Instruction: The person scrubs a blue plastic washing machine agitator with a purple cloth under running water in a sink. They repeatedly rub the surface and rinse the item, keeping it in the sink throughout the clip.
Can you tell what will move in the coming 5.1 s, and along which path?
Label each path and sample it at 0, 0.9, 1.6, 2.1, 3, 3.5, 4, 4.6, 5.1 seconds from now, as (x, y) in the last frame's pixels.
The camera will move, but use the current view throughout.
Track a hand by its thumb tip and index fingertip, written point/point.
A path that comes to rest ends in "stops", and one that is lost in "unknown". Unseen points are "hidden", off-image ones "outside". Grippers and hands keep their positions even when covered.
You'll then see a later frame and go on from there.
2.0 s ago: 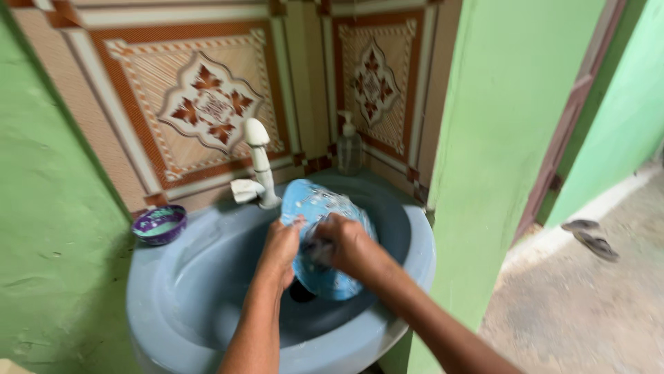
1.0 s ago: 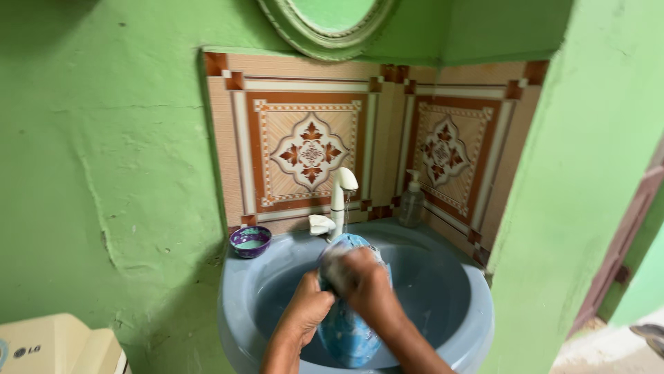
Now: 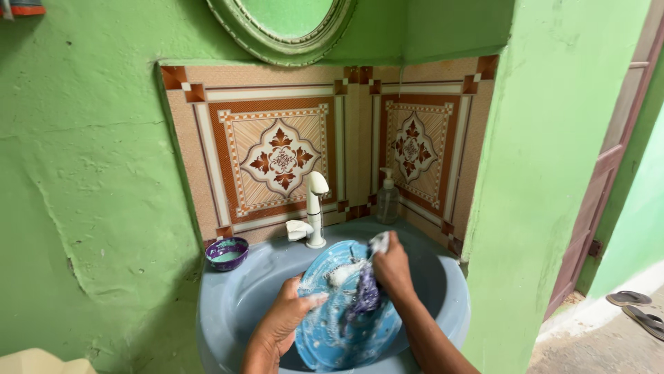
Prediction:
blue plastic agitator disc: (345, 306) (340, 317) (327, 314) (326, 313) (328, 289) (335, 297) (331, 306) (322, 307) (328, 308)
purple cloth: (367, 280) (341, 291) (331, 297) (332, 296) (358, 281) (371, 281) (361, 289) (336, 295) (356, 300)
left hand: (326, 297)/(331, 274) (324, 315)/(333, 283) (315, 306)/(327, 276) (314, 308)/(328, 278) (311, 293)/(317, 262) (298, 280)/(308, 274) (323, 296)/(329, 277) (310, 293)/(318, 270) (316, 301)/(323, 273)
right hand: (380, 254)/(391, 232) (335, 258)/(332, 235) (335, 285)/(316, 268) (342, 288)/(319, 264) (372, 259)/(372, 241) (371, 251)/(386, 230) (343, 254)/(362, 237) (329, 276)/(325, 261) (351, 266)/(338, 247)

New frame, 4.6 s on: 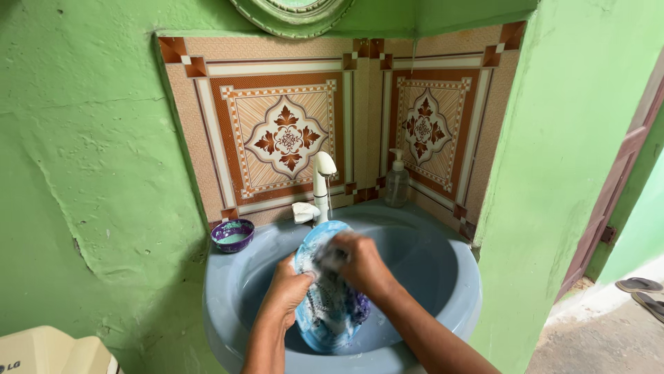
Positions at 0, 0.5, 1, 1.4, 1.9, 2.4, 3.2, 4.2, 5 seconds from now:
blue plastic agitator disc: (328, 288) (334, 290) (337, 293) (335, 286) (337, 286) (324, 287) (324, 288) (339, 265) (344, 267)
purple cloth: (342, 276) (362, 281) (331, 265) (365, 280) (352, 252) (326, 285) (344, 292) (398, 251) (432, 235)
left hand: (315, 275)/(323, 252) (322, 282)/(328, 255) (317, 285)/(325, 248) (317, 282)/(319, 242) (337, 281)/(323, 275) (305, 264)/(315, 265) (311, 265)/(317, 267) (309, 255)/(310, 249) (306, 274)/(316, 263)
right hand: (335, 258)/(331, 242) (357, 247)/(343, 228) (335, 252)/(323, 239) (369, 251)/(372, 227) (359, 245)/(349, 221) (325, 289)/(317, 284) (335, 275)/(327, 268) (378, 228)/(380, 217) (413, 220)/(406, 210)

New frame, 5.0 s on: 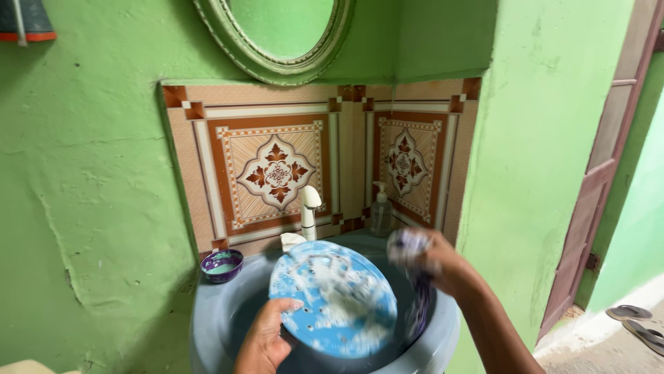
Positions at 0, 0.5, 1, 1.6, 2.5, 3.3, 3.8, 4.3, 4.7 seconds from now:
blue plastic agitator disc: (333, 298) (355, 291) (351, 296) (350, 301) (353, 317) (344, 320) (347, 311) (341, 312) (335, 315)
purple cloth: (413, 268) (375, 297) (353, 294) (365, 314) (318, 293) (338, 317) (351, 299) (336, 311) (337, 329)
left hand: (296, 304)/(306, 295) (329, 285)/(337, 281) (318, 284)/(332, 282) (319, 289)/(329, 287) (313, 319)/(327, 301) (314, 325)/(330, 299) (327, 306)/(332, 286) (306, 284)/(310, 291) (300, 287)/(304, 290)
right hand: (395, 253)/(390, 244) (358, 285)/(367, 264) (362, 301)/(347, 285) (369, 312)/(355, 300) (321, 295)/(308, 279) (330, 284)/(315, 264) (357, 266)/(359, 244) (330, 286)/(320, 274) (317, 315)/(309, 301)

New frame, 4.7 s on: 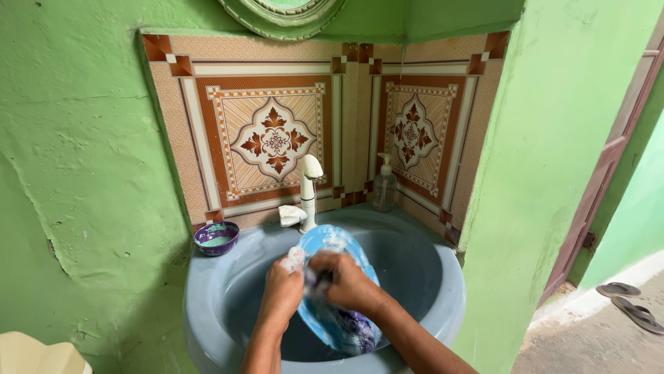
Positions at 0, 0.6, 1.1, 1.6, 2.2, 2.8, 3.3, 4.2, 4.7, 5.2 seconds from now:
purple cloth: (338, 306) (338, 289) (334, 288) (344, 293) (340, 291) (346, 283) (378, 264) (335, 247) (332, 248) (337, 257)
left hand: (299, 262)/(303, 264) (304, 260)/(310, 269) (310, 279)/(316, 250) (315, 278)/(317, 251) (312, 279)/(314, 255) (307, 284)/(321, 258) (301, 277)/(312, 259) (317, 263)/(327, 250) (311, 264)/(320, 244) (311, 267)/(319, 240)
right hand: (317, 291)/(309, 276) (331, 263)/(324, 243) (336, 260)/(327, 241) (344, 249)/(342, 235) (339, 253)/(336, 232) (354, 250)/(353, 226) (401, 228)/(397, 226) (333, 249)/(336, 228) (339, 246)/(339, 230) (338, 239)/(335, 222)

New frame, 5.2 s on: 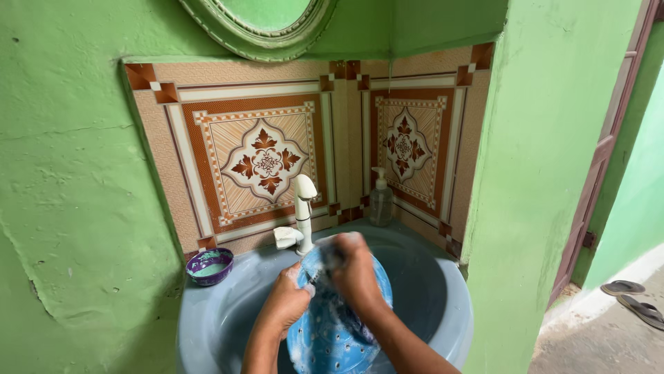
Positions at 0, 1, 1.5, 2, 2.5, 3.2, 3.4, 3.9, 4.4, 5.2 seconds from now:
blue plastic agitator disc: (336, 312) (327, 313) (325, 314) (326, 305) (336, 310) (342, 323) (338, 362) (334, 366) (335, 365) outside
purple cloth: (336, 278) (351, 329) (353, 331) (345, 323) (351, 302) (368, 271) (364, 295) (373, 336) (382, 349) (358, 371)
left hand: (309, 291)/(317, 261) (301, 292)/(313, 262) (307, 289)/(315, 265) (306, 283)/(313, 260) (312, 288)/(320, 261) (307, 290)/(298, 263) (322, 322)/(324, 279) outside/(344, 351) (334, 369)/(343, 347) (300, 361)/(291, 341)
right hand: (336, 259)/(332, 242) (337, 298)/(334, 286) (345, 305)/(336, 299) (342, 294)/(336, 280) (339, 263)/(343, 247) (365, 245)/(370, 228) (353, 280)/(354, 269) (367, 329)/(350, 323) (366, 350)/(350, 351) (357, 368)/(335, 366)

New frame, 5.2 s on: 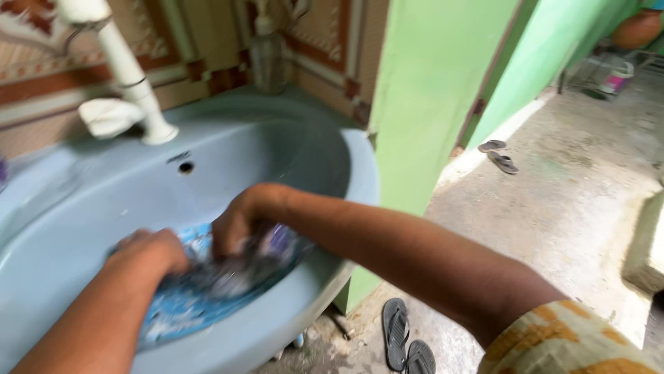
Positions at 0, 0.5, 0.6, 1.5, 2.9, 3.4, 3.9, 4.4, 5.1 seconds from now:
blue plastic agitator disc: (202, 283) (205, 262) (202, 262) (225, 251) (232, 247) (229, 248) (235, 249) (239, 248) (243, 253)
purple cloth: (252, 262) (220, 259) (230, 242) (253, 252) (276, 237) (265, 250) (296, 210) (268, 228) (215, 254)
left hand: (179, 268)/(165, 247) (164, 235)/(160, 205) (159, 229)/(159, 191) (173, 260)/(186, 250) (181, 241)/(184, 237) (186, 242)/(190, 237) (184, 244)/(188, 239) (183, 237)/(188, 234) (173, 235)/(178, 234)
right hand: (248, 261)/(224, 262) (203, 264)/(195, 254) (227, 247)/(218, 239) (223, 262)/(205, 262) (256, 252)/(244, 228) (256, 250)/(253, 247) (279, 215)/(255, 227) (247, 224)/(244, 226) (187, 249)/(167, 246)

